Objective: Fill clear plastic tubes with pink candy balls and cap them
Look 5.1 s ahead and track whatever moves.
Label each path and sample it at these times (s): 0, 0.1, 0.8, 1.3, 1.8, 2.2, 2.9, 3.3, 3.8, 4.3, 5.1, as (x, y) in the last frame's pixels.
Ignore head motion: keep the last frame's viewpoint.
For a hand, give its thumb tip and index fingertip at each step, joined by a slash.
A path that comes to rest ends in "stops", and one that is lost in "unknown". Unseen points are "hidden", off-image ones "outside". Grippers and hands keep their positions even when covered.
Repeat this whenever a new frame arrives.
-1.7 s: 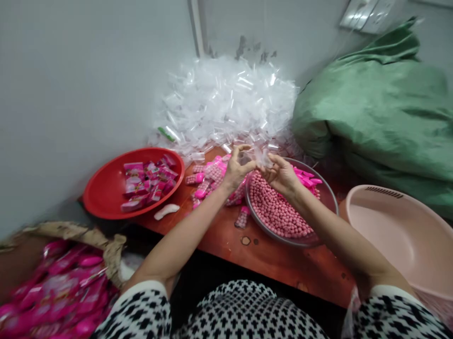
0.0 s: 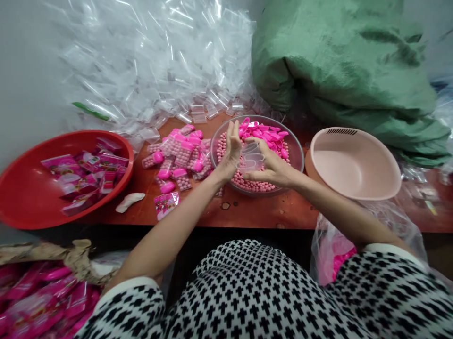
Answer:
clear plastic tube: (252, 162) (258, 165) (241, 156) (244, 157) (253, 155) (255, 164) (257, 159) (251, 152) (254, 155) (249, 158) (249, 152)
clear plastic tube: (252, 155) (257, 160) (242, 152) (244, 152) hidden hidden hidden hidden hidden hidden hidden
clear plastic tube: (251, 149) (255, 154) (241, 148) (245, 148) hidden hidden hidden hidden hidden hidden hidden
clear plastic tube: (253, 168) (260, 170) (242, 161) (244, 161) hidden hidden hidden hidden hidden hidden hidden
pink plastic cap: hidden hidden hidden hidden hidden hidden (283, 141) (277, 145) (260, 152) (253, 155) (257, 145)
right hand: (246, 177)/(242, 143) (257, 177)/(252, 156) (239, 167)/(237, 149) (242, 172)/(241, 142) (253, 163)/(254, 148) (256, 171)/(252, 162) (282, 144)/(284, 147) (277, 153)/(278, 150) (260, 155)/(257, 149) (254, 159)/(249, 154) (270, 148)/(264, 140)

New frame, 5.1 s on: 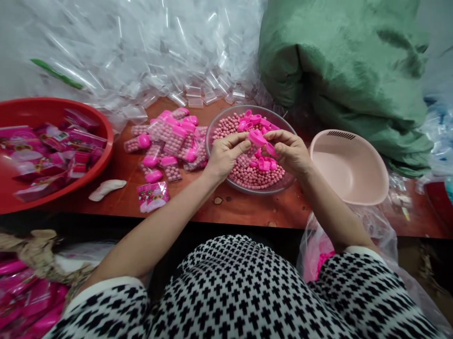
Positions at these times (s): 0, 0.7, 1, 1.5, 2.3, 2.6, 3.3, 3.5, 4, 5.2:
pink plastic cap: hidden hidden hidden (269, 157) (263, 154) (282, 128) (281, 146) (282, 144) (269, 138) (261, 142)
left hand: (255, 140)/(254, 137) (254, 147)/(257, 142) (251, 142)/(254, 137) (242, 146)/(237, 142) (255, 154)/(247, 150) (263, 154)/(260, 152) (261, 151)/(259, 146) (260, 144)/(254, 139) (262, 149)/(260, 144) (255, 148)/(257, 138)
right hand: (274, 145)/(268, 135) (257, 135)/(251, 146) (251, 128)/(246, 140) (269, 157)/(269, 156) (262, 160)/(265, 160) (267, 141)/(272, 128) (266, 147)/(266, 143) (267, 145)/(269, 138) (271, 147)/(267, 130) (268, 138)/(258, 141)

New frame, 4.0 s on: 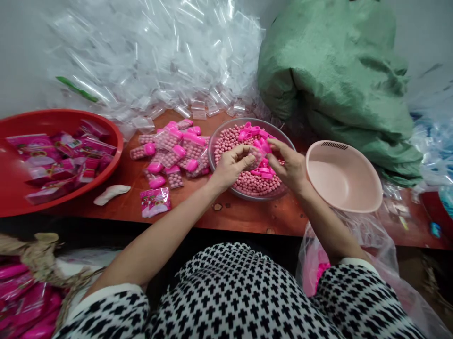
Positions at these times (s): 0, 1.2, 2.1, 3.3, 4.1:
clear plastic tube: (253, 158) (250, 157) (181, 133) hidden hidden
pink plastic cap: (266, 147) (259, 151) (190, 124) hidden hidden
left hand: (260, 157)/(259, 153) (254, 156)/(255, 147) (192, 130)/(191, 122) (256, 151)/(253, 146) (255, 156)/(256, 151)
right hand: (269, 156)/(264, 140) (265, 148)/(256, 150) (242, 162)/(239, 164) (265, 156)/(264, 153) (266, 187)/(270, 181)

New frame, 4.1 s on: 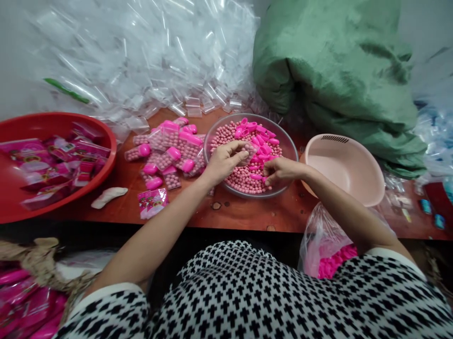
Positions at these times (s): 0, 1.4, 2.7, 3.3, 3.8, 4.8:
clear plastic tube: (247, 151) (248, 155) (239, 145) (170, 134) (171, 138) (171, 138)
pink plastic cap: (265, 179) (254, 145) (241, 135) (174, 125) (178, 129) (178, 129)
left hand: (252, 153)/(253, 148) (252, 160)/(256, 153) (244, 145)/(242, 145) (177, 126)/(172, 119) unknown
right hand: (264, 185)/(269, 179) (251, 164)/(267, 154) (238, 155)/(236, 128) (251, 156)/(252, 150) (246, 151)/(249, 153) (262, 164)/(261, 162)

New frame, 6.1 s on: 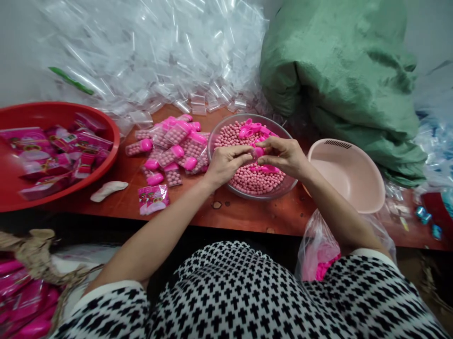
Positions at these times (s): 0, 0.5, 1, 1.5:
clear plastic tube: (252, 155) (253, 160) (243, 143) (256, 156)
pink plastic cap: (258, 152) (258, 157) (252, 135) (260, 150)
left hand: (253, 157)/(256, 150) (253, 162)/(259, 157) (246, 140)/(248, 134) (252, 154)/(255, 148)
right hand: (256, 161)/(257, 152) (258, 166)/(251, 157) (264, 152)/(259, 132) (258, 146)/(255, 150)

